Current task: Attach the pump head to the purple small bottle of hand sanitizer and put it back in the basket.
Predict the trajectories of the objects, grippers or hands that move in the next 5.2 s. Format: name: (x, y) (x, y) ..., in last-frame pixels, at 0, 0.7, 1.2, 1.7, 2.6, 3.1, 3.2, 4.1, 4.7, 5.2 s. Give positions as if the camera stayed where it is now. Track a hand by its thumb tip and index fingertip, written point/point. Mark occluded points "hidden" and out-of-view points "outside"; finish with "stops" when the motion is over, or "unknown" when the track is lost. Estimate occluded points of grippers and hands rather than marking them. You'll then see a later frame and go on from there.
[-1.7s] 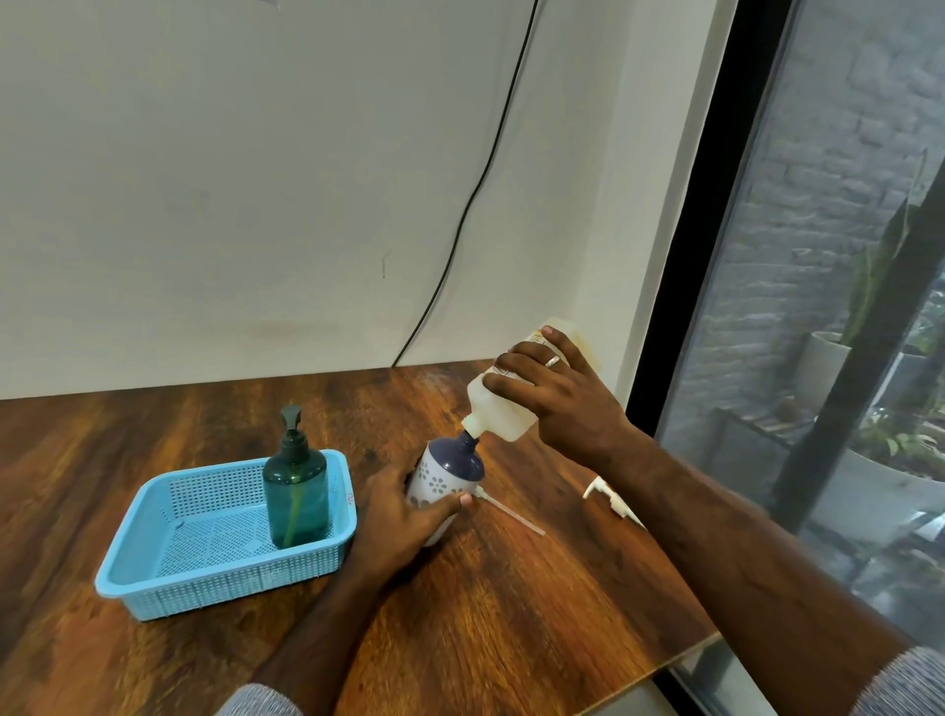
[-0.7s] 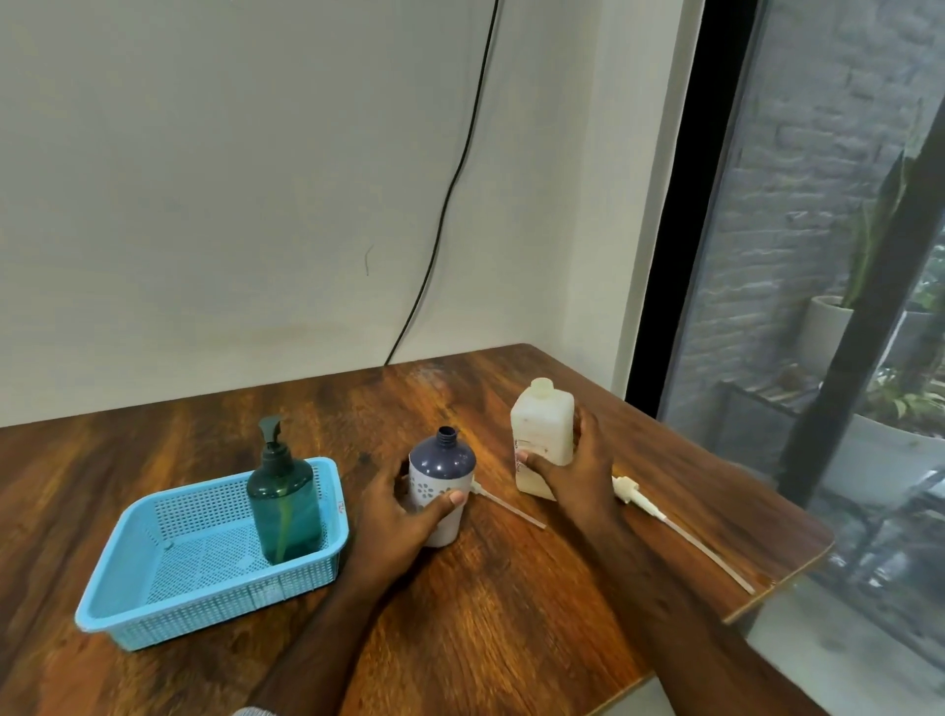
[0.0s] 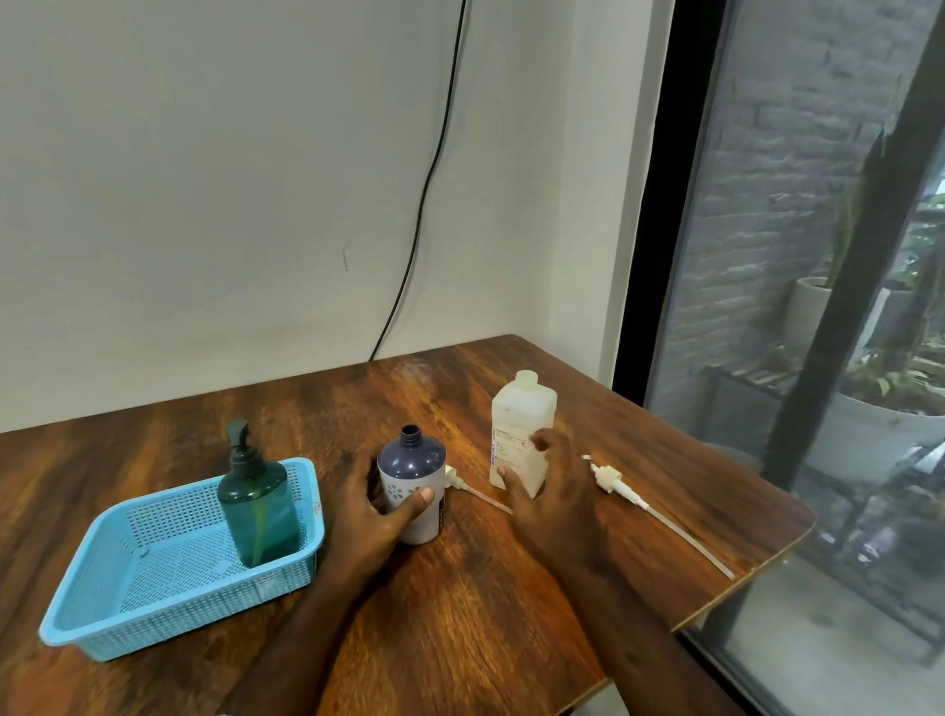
white pump head with short tube: (452, 477) (453, 478) (451, 401) (452, 317) (415, 393) (401, 420) (402, 421) (427, 417) (421, 417) (418, 416)
right hand: (499, 470)/(530, 436) (470, 497)/(467, 471) (469, 433)/(471, 406) (440, 359)/(437, 350) (414, 428)/(414, 418) (406, 418)/(399, 407) (408, 417)/(402, 406) (423, 422)/(416, 404) (422, 424)/(421, 407) (417, 429)/(413, 407)

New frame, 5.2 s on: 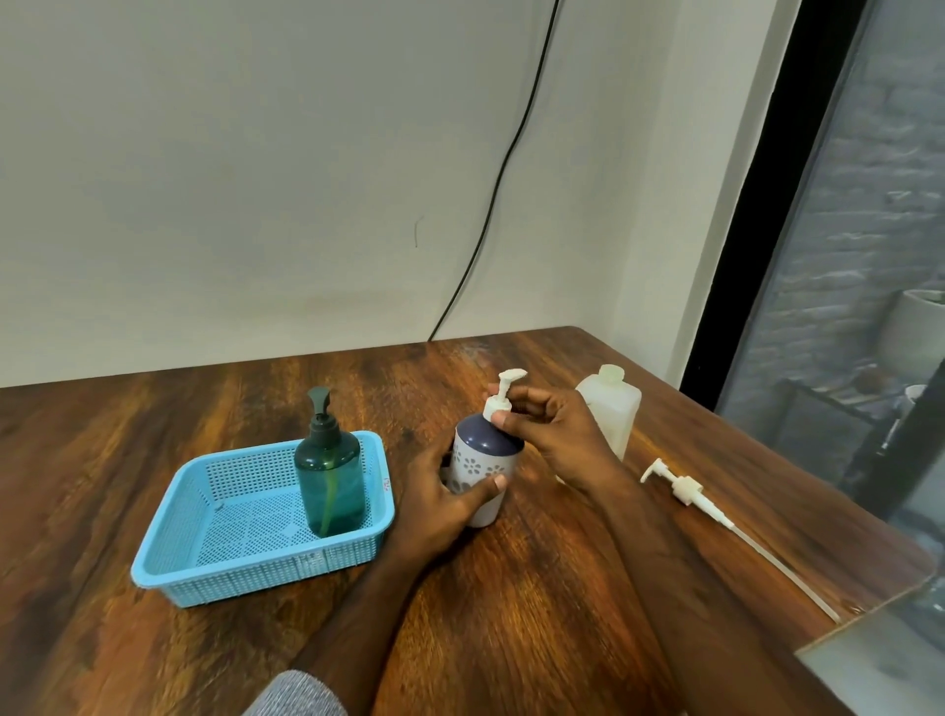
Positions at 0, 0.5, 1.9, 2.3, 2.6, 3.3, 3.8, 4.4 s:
white pump head with short tube: (498, 403) (497, 404) (491, 401) (475, 404) stops
left hand: (506, 475)/(485, 426) (506, 475)/(486, 426) (502, 483)/(472, 435) (496, 504)/(449, 448) (499, 521)/(478, 492) (616, 479)/(566, 433) (605, 471)/(565, 437) (434, 479)/(422, 486)
right hand: (494, 417)/(490, 394) (498, 406)/(494, 393) (479, 412)/(475, 398) (467, 422)/(473, 392) (527, 450)/(527, 422) (712, 489)/(703, 483) (646, 478)/(650, 477) (451, 472)/(494, 418)

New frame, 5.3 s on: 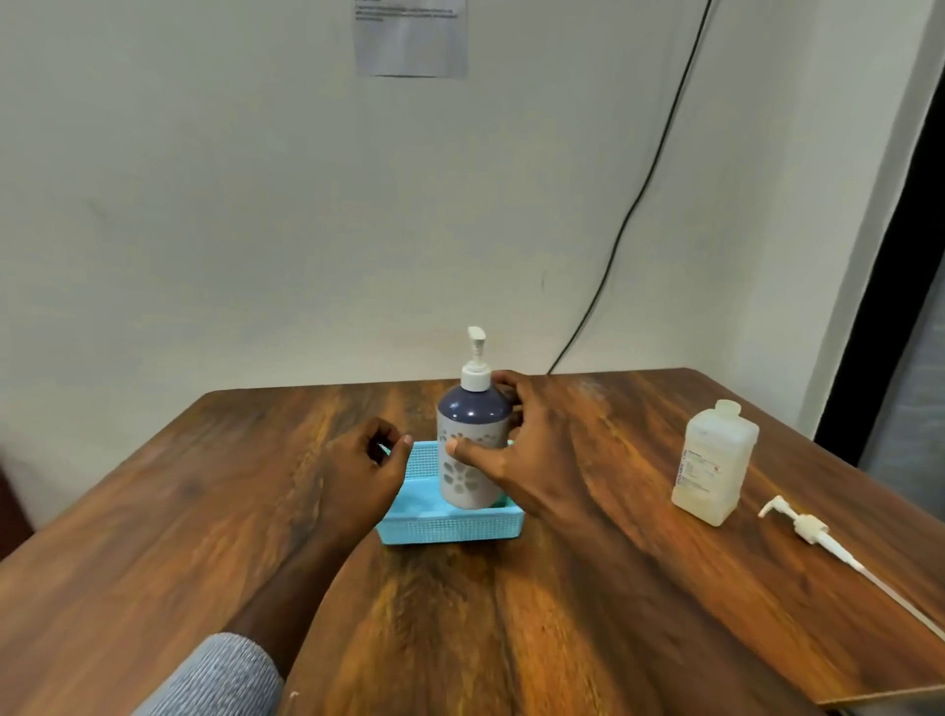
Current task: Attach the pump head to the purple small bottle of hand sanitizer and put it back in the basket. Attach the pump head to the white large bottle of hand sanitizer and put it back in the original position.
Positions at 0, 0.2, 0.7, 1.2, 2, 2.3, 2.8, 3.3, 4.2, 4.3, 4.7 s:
small purple bottle: (474, 446) (417, 449) (403, 473) (401, 471) (397, 472) (400, 474) (406, 476) (407, 448) (423, 371) stops
white pump head with short tube: (475, 371) (420, 389) (404, 430) (406, 426) (402, 429) (399, 429) (403, 428) (402, 405) (421, 341) stops
light blue plastic basket: (447, 505) (447, 505) (447, 505) (447, 505) (447, 505) (447, 505) (451, 499) (447, 466) (449, 388) stops
green pump bottle: (491, 461) (491, 461) (491, 461) (491, 461) (491, 461) (491, 461) (486, 466) (480, 439) (471, 366) stops
left hand: (408, 437)/(401, 448) (376, 447)/(368, 455) (367, 455)/(364, 455) (349, 460)/(354, 456) (357, 471)/(361, 467) (359, 471)/(361, 483) (369, 491)/(375, 502) (372, 461)/(372, 474) (403, 379)/(400, 390) (402, 377)/(401, 388) (434, 391)/(429, 399)
right hand: (452, 446)/(489, 386) (391, 453)/(427, 401) (376, 486)/(406, 442) (393, 461)/(413, 420) (391, 471)/(420, 412) (402, 468)/(429, 416) (525, 471)/(524, 480) (516, 457)/(515, 462) (495, 380)/(495, 384) (495, 378)/(495, 383) (523, 410)/(523, 407)

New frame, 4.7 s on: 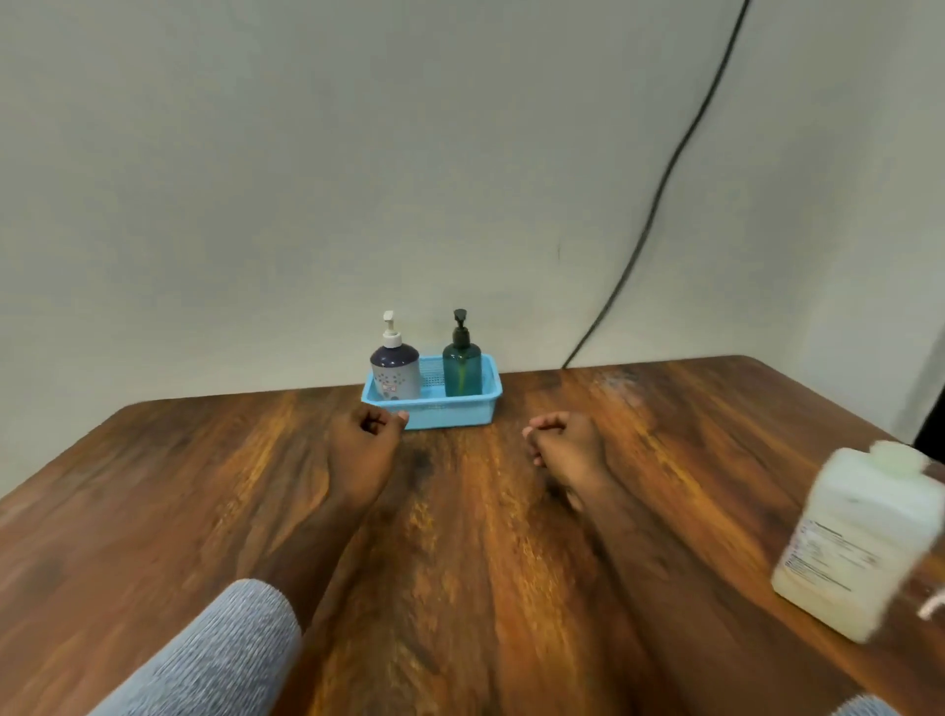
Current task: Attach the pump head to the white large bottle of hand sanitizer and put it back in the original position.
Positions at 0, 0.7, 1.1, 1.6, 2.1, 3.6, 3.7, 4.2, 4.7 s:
large white sanitizer bottle: (859, 542) (859, 542) (863, 535) (742, 498) (645, 484) (659, 489) (658, 489) (668, 489) (669, 491)
white pump head with long tube: (933, 605) (933, 605) outside (938, 513) outside (707, 410) (700, 409) (712, 415) (720, 418)
left hand: (402, 411)/(395, 422) (890, 615)/(809, 542) outside/(798, 504) (771, 564)/(701, 498) (646, 539)/(603, 483) (680, 540)/(613, 463) (681, 536)/(617, 460) (680, 533)/(623, 464) (681, 538)/(630, 463)
right hand: (531, 430)/(531, 427) outside outside outside outside (721, 428)/(731, 401) (712, 422)/(725, 401) (749, 407)/(728, 390) (716, 422)/(740, 407)

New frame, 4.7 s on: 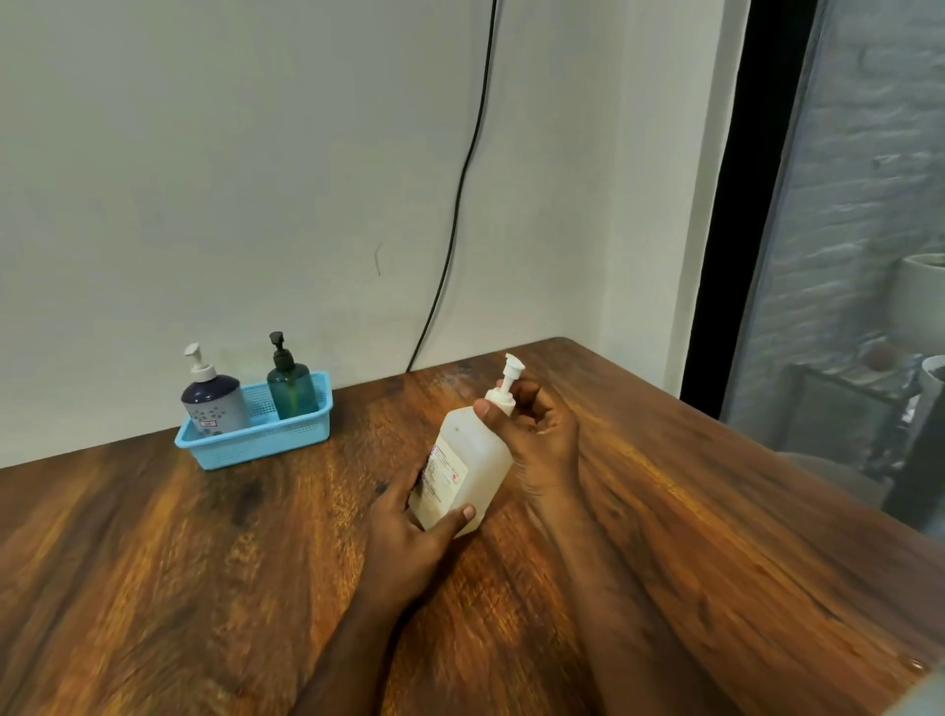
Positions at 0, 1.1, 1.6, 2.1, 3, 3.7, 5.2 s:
white pump head with long tube: (501, 399) (498, 400) (491, 396) (491, 396) (493, 401) (494, 402) (480, 402)
right hand: (478, 404)/(498, 388) (476, 411)/(502, 396) (490, 407)/(496, 382) (495, 408)/(493, 380) (507, 393)/(497, 377) (479, 409)/(499, 388) (479, 410)/(482, 388)

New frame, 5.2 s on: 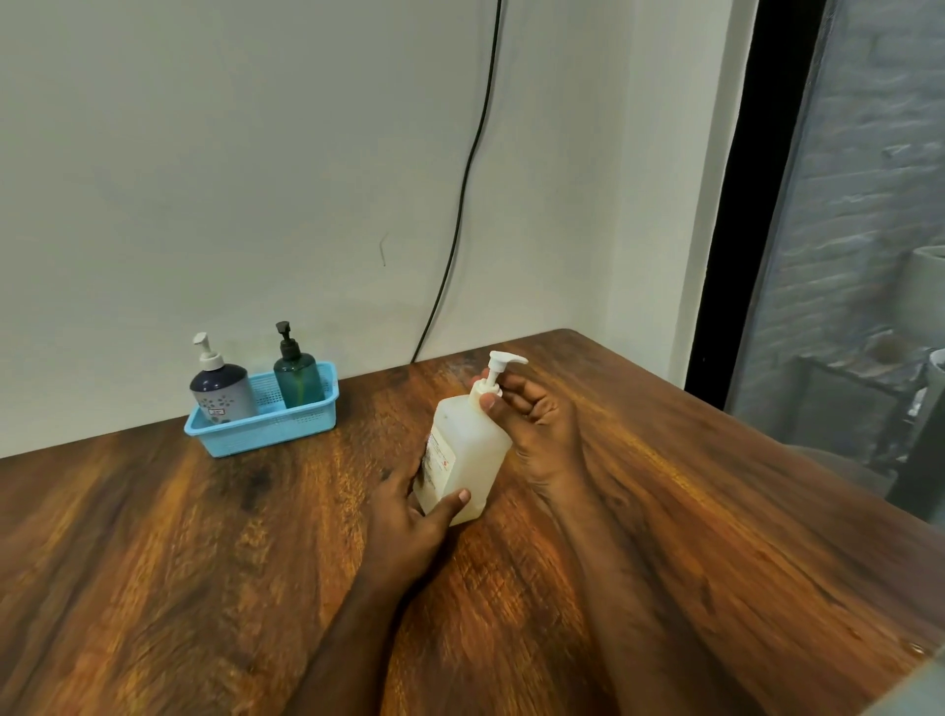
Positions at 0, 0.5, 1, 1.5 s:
large white sanitizer bottle: (462, 456) (455, 455) (487, 408) (579, 337)
white pump head with long tube: (486, 390) (460, 385) (488, 351) (580, 286)
left hand: (466, 491)/(434, 444) (443, 478)/(437, 446) (439, 447)/(438, 422) (476, 388)/(474, 376)
right hand: (485, 398)/(488, 376) (436, 449)/(470, 383) (475, 430)/(513, 386) (559, 350)/(596, 325)

